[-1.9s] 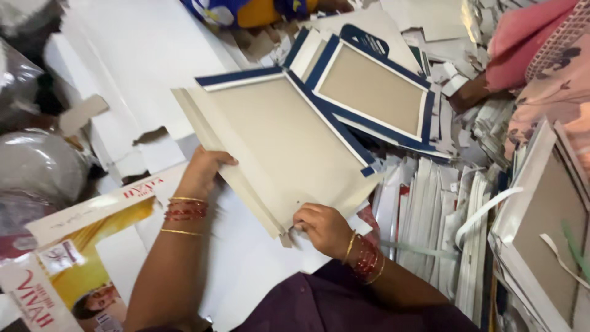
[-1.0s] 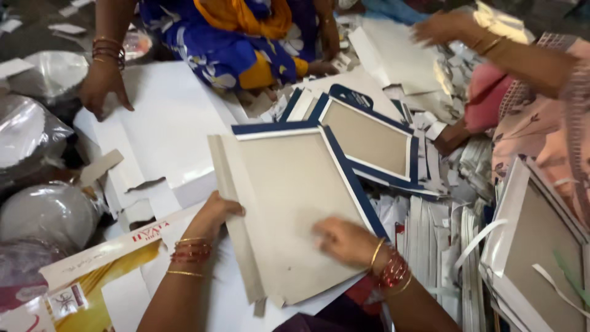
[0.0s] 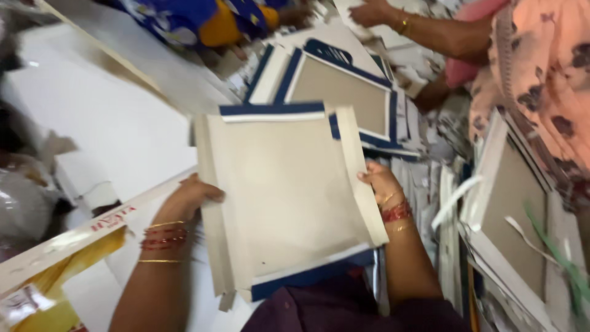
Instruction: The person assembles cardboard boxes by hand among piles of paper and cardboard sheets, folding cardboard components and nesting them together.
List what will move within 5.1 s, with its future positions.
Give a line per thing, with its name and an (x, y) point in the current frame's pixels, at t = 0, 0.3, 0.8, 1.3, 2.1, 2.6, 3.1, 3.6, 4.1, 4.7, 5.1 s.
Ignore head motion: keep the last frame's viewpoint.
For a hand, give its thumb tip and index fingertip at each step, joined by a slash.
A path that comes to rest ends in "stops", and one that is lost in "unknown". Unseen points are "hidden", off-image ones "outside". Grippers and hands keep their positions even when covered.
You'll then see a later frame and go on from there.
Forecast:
navy blue cardboard box lid with beige inside: (288, 201) (288, 198) (292, 215) (287, 208) (289, 219) (284, 220) (286, 211) (265, 183) (257, 172) (259, 179) (264, 172)
left hand: (219, 195)/(221, 183) (218, 186)/(220, 181) (231, 187)/(230, 184) (228, 192)/(228, 187) (230, 204)/(225, 198) (228, 205)/(226, 197) (226, 199)/(220, 193) (205, 182)/(191, 180) (188, 173)/(185, 168) (191, 169)/(190, 161) (195, 170)/(193, 163)
right hand: (356, 174)/(353, 169) (353, 175)/(344, 172) (311, 164)/(310, 145) (318, 124)/(321, 124) (266, 141)/(266, 125) (247, 142)/(250, 137) (338, 134)/(340, 136) (316, 124)/(316, 112) (301, 252)/(297, 244) (262, 270)/(235, 263) (250, 280)/(252, 258)

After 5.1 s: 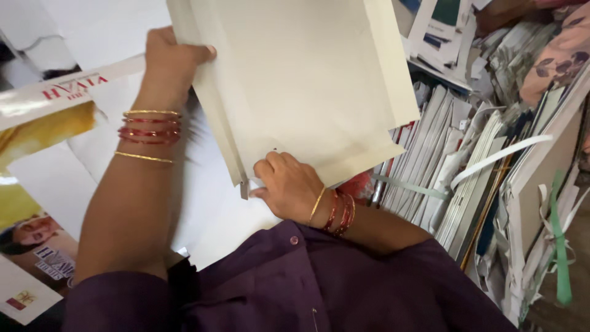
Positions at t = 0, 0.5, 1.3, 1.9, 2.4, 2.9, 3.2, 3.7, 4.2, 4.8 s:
navy blue cardboard box lid with beige inside: (300, 78) (301, 79) (306, 78) (307, 76) (306, 89) (307, 82) (311, 79) (310, 77) (307, 87) (308, 90)
left hand: (212, 50)/(209, 40) (222, 62)/(221, 53) (219, 58)/(218, 55) (217, 55)/(217, 52) (220, 61)/(221, 57) (221, 64)/(221, 58) (223, 65)/(221, 62) (224, 65)/(221, 63) (220, 63)/(219, 59) (221, 65)/(218, 64)
right hand: (255, 198)/(263, 176) (269, 184)/(272, 178) (268, 189)/(263, 186) (257, 189)/(267, 179) (273, 186)/(261, 181) (267, 191)/(265, 183) (271, 183)/(272, 179) (269, 182)/(280, 177) (265, 189)/(275, 183) (272, 191)/(266, 188)

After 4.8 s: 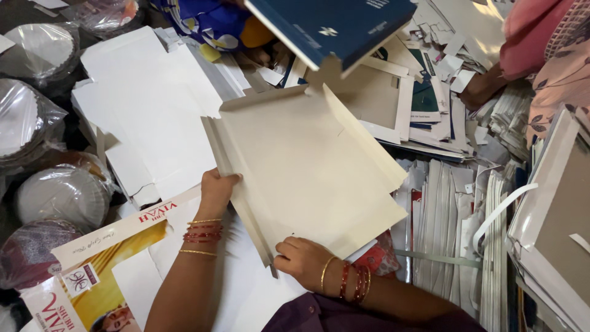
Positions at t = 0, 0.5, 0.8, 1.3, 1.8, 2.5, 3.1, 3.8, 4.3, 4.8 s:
navy blue cardboard box lid with beige inside: (304, 175) (305, 173) (303, 172) (300, 173) (297, 168) (272, 167) (194, 138) (153, 115) (154, 118) (152, 128)
left hand: (238, 174)/(237, 174) (238, 174)/(237, 173) (238, 174)/(238, 172) (241, 175)/(240, 171) (239, 176)/(237, 174) (234, 162)/(234, 157) (201, 169)/(205, 130) (109, 167)/(126, 159) (130, 183)/(107, 182) (127, 192)/(104, 195)
right hand: (289, 266)/(283, 263) (281, 263)/(280, 259) (270, 253)/(291, 258) (277, 261)/(292, 260) (288, 251)/(300, 258) (295, 259)/(291, 236) (377, 146)/(359, 125) (255, 117)/(264, 124) (249, 146)/(254, 135) (240, 155)/(240, 159)

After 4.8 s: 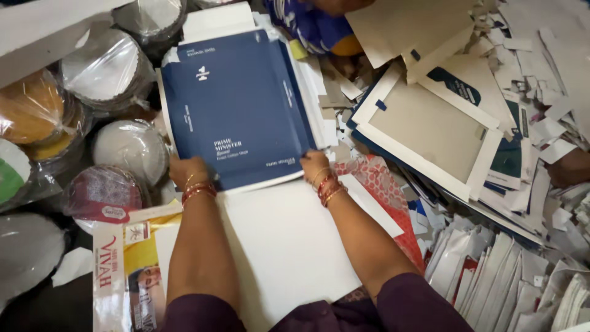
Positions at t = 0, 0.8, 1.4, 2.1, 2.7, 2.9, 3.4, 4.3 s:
navy blue cardboard box lid with beige inside: (240, 111) (244, 99) (228, 122) stops
white cardboard box piece with navy diamond label: (430, 129) (430, 129) (430, 129) (430, 128) (412, 121) (325, 93) (365, 123) (342, 114)
left hand: (192, 157)/(173, 152) (282, 173)/(275, 139) (329, 184)/(307, 178) (334, 199)/(322, 189) (336, 201)/(326, 189) (336, 202)/(327, 190) (278, 134)/(298, 126) (275, 152)/(255, 133)
right hand: (301, 159)/(300, 161) (313, 159)/(324, 136) (385, 148)/(397, 132) (411, 161)/(410, 154) (413, 139)/(432, 127) (370, 138)/(396, 112) (420, 135)/(417, 125) (391, 150)/(410, 128)

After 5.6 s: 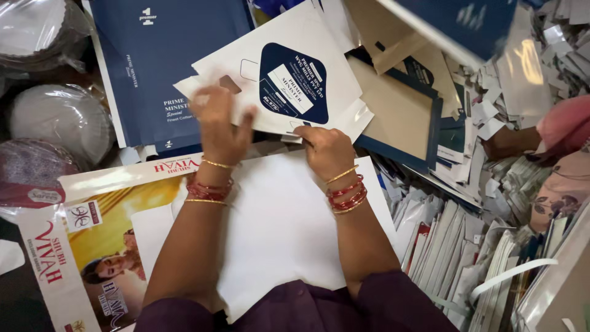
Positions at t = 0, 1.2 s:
white cardboard box piece with navy diamond label: (286, 83) (276, 101)
left hand: (255, 105)/(239, 93) (267, 137)/(266, 131)
right hand: (307, 138)/(295, 132) (281, 151)/(280, 151)

